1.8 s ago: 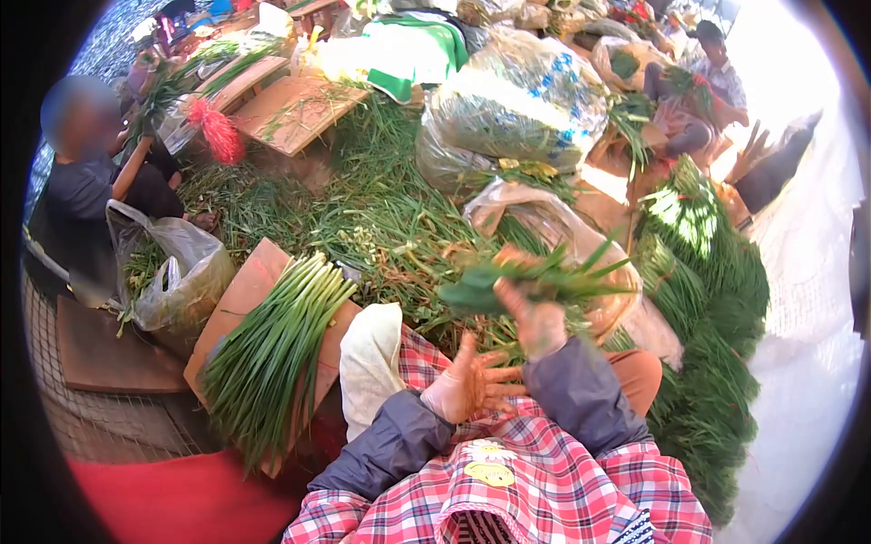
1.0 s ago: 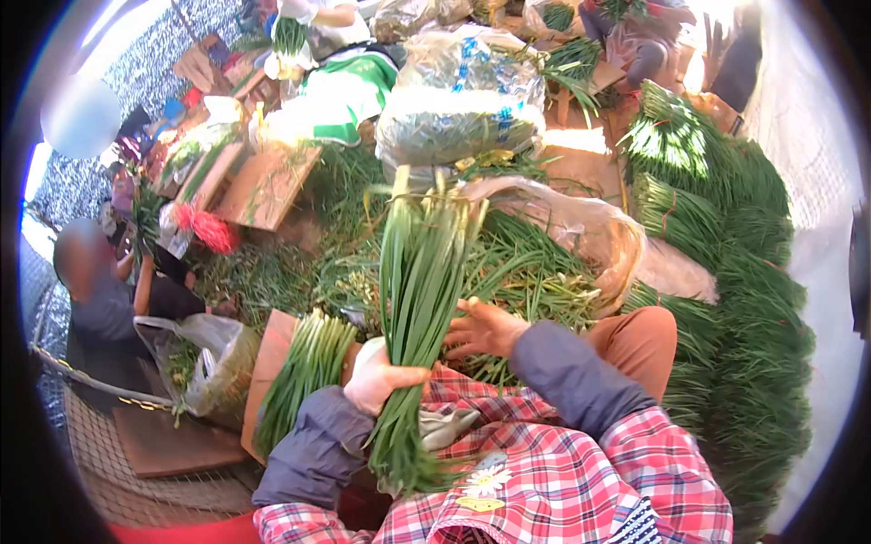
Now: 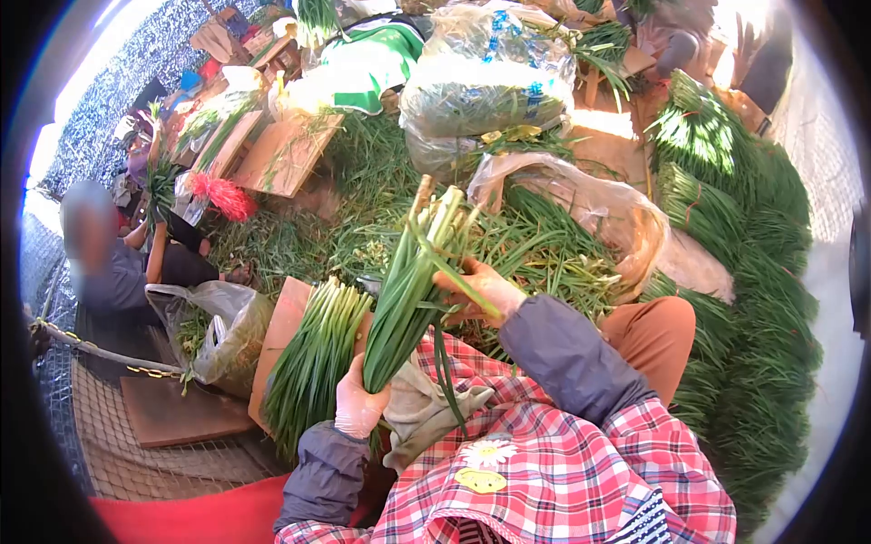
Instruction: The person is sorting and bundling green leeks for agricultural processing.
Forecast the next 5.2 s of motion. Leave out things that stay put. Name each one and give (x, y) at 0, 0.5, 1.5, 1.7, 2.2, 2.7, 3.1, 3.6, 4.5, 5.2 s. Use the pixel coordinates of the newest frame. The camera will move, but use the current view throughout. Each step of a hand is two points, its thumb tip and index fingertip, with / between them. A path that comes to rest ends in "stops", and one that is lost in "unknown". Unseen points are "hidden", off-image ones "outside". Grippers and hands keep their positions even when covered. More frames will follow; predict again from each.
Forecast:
bunch of green leeks: (406, 302) (417, 333) (383, 336) (398, 337) (387, 321) (386, 323) (343, 289) (344, 239) (476, 312) (430, 351)
left hand: (393, 381)/(377, 357) (399, 403)/(389, 375) (378, 427)/(390, 413) (391, 429)/(404, 414) (382, 416)/(396, 409) (403, 414)/(414, 388) (367, 386)/(382, 366) (375, 357)/(385, 319) (448, 402)/(445, 360) (392, 397)/(384, 372)
right hand: (441, 270)/(440, 259) (463, 308)/(468, 315) (490, 263)/(504, 203) (462, 266)/(459, 254) (478, 338)/(467, 316) (455, 312)/(447, 305) (460, 303)/(450, 295) (505, 177)/(478, 192) (548, 198)/(524, 199) (502, 292)/(495, 286)

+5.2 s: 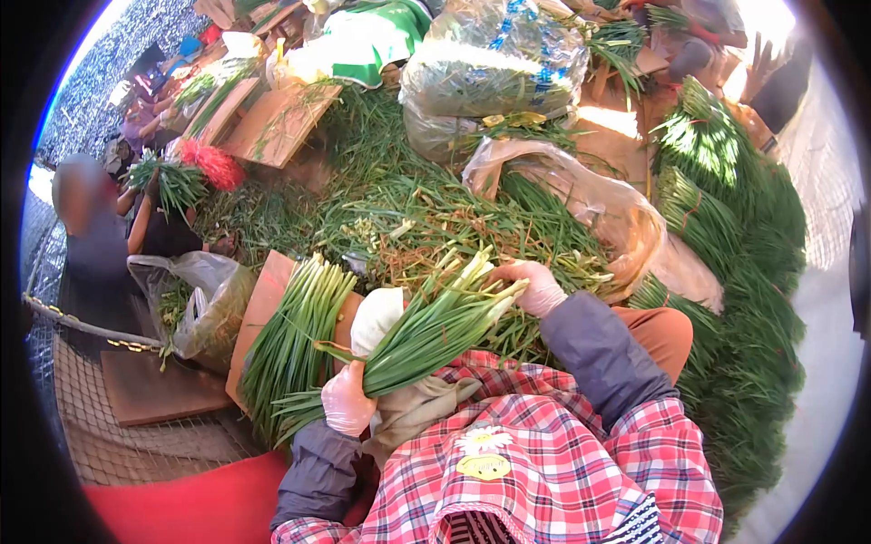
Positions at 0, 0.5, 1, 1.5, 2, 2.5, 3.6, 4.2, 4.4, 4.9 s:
bunch of green leeks: (415, 340) (419, 349) (418, 348) (411, 351) (399, 380) (399, 370) (411, 366) (405, 377) (408, 386) (447, 371)
left hand: (372, 386)/(365, 359) (366, 386)/(363, 359) (365, 390)/(366, 355) (365, 392)/(358, 354) (349, 394)/(356, 363) (357, 395)/(353, 352) (355, 399)/(357, 357) (336, 403)/(342, 370) (339, 400)/(350, 369) (392, 428)/(389, 389)
right hand: (494, 284)/(487, 276) (573, 243)/(565, 245) (481, 314)/(485, 307) (577, 262)/(579, 263) (457, 325)/(433, 315) (455, 289)/(452, 282) (463, 300)/(458, 293) (543, 212)/(534, 210) (494, 226)/(485, 213) (502, 308)/(499, 304)

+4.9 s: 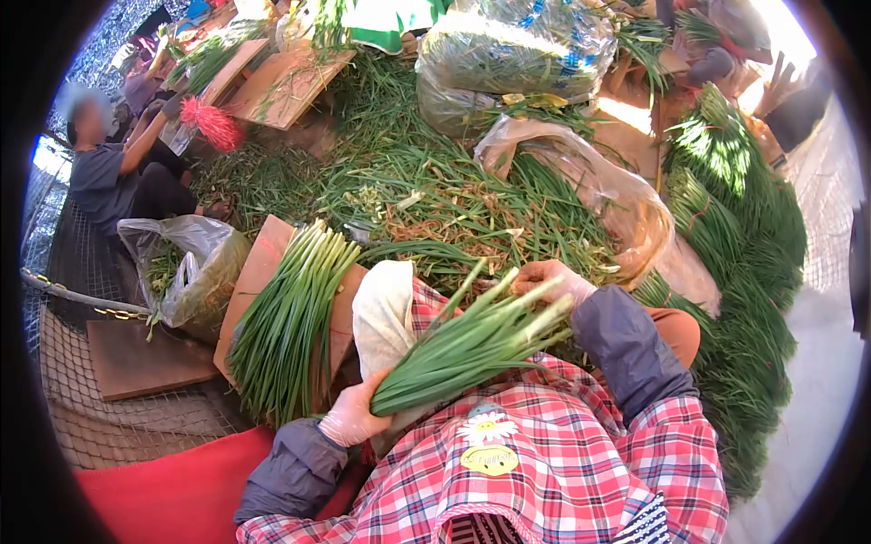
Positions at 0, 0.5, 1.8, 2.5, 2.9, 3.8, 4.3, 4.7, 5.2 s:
bunch of green leeks: (456, 354) (395, 310) (400, 316) (390, 314) (399, 323) (388, 328) (362, 338) (372, 317) (387, 315)
left hand: (394, 412)/(393, 370) (384, 407)/(387, 389) (396, 406)/(404, 393) (389, 411)/(396, 392) (377, 417)/(389, 399) (384, 422)/(403, 410) (368, 426)/(384, 405) (378, 413)/(386, 394) (388, 410)/(395, 384)
right hand: (517, 291)/(513, 286) (540, 228)/(535, 226) (475, 249)/(476, 254) (476, 265)/(474, 261) (529, 231)/(529, 229) (482, 255)/(469, 238) (574, 207)/(570, 201) (438, 267)/(439, 245) (474, 258)/(476, 249)

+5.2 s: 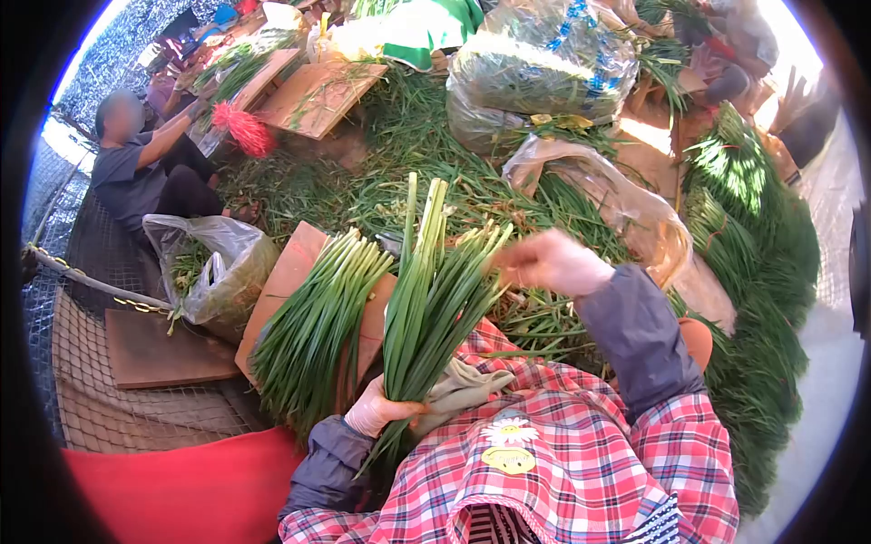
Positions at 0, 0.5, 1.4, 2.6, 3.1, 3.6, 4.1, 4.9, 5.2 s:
bunch of green leeks: (425, 320) (431, 333) (493, 277) (431, 330) (403, 311) (459, 315) (479, 321) (473, 336) (450, 347)
left hand: (421, 410)/(428, 387) (414, 417)/(419, 393) (476, 371)/(428, 291) (385, 372)/(387, 330) (385, 381)/(366, 342) (448, 396)/(432, 349) (477, 409)/(458, 333) (463, 404)/(474, 360) (444, 399)/(442, 353)
right hand: (512, 268)/(513, 259) (483, 253)/(488, 246) (501, 295)/(469, 279) (515, 275)/(520, 264) (603, 300)/(607, 295) (519, 245)/(470, 222) (517, 253)/(489, 230) (568, 187)/(561, 168) (478, 303)/(469, 280)

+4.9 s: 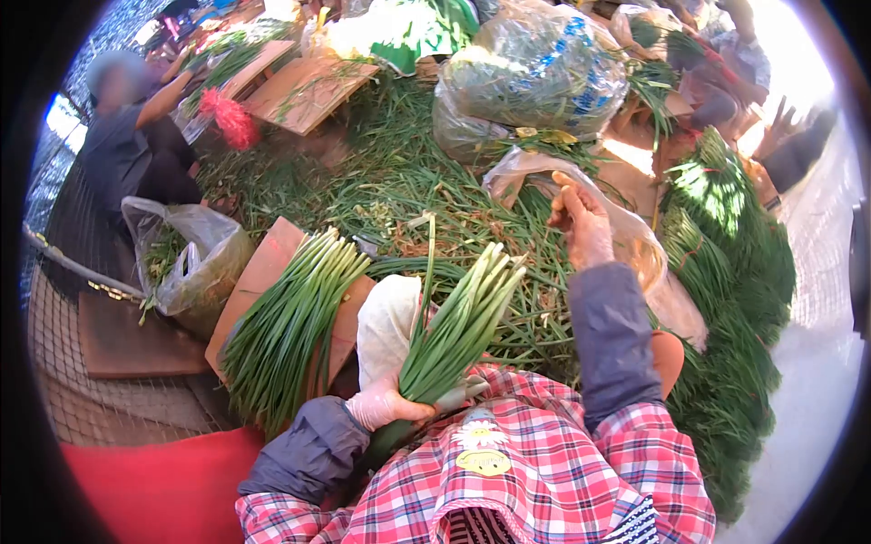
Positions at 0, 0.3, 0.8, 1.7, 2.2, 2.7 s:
bunch of green leeks: (449, 343) (425, 353) (407, 336) (300, 323) (272, 310) (244, 334)
left hand: (437, 410)/(449, 366) (418, 405)/(417, 358) (396, 405)/(391, 358) (301, 401)/(301, 351) (268, 333)/(279, 308) (303, 322)/(269, 283)
right hand: (551, 201)/(545, 181) (456, 309)/(448, 287) (511, 247)/(516, 227) (503, 260)/(501, 207) (319, 295)/(263, 268) (315, 289)/(272, 272)

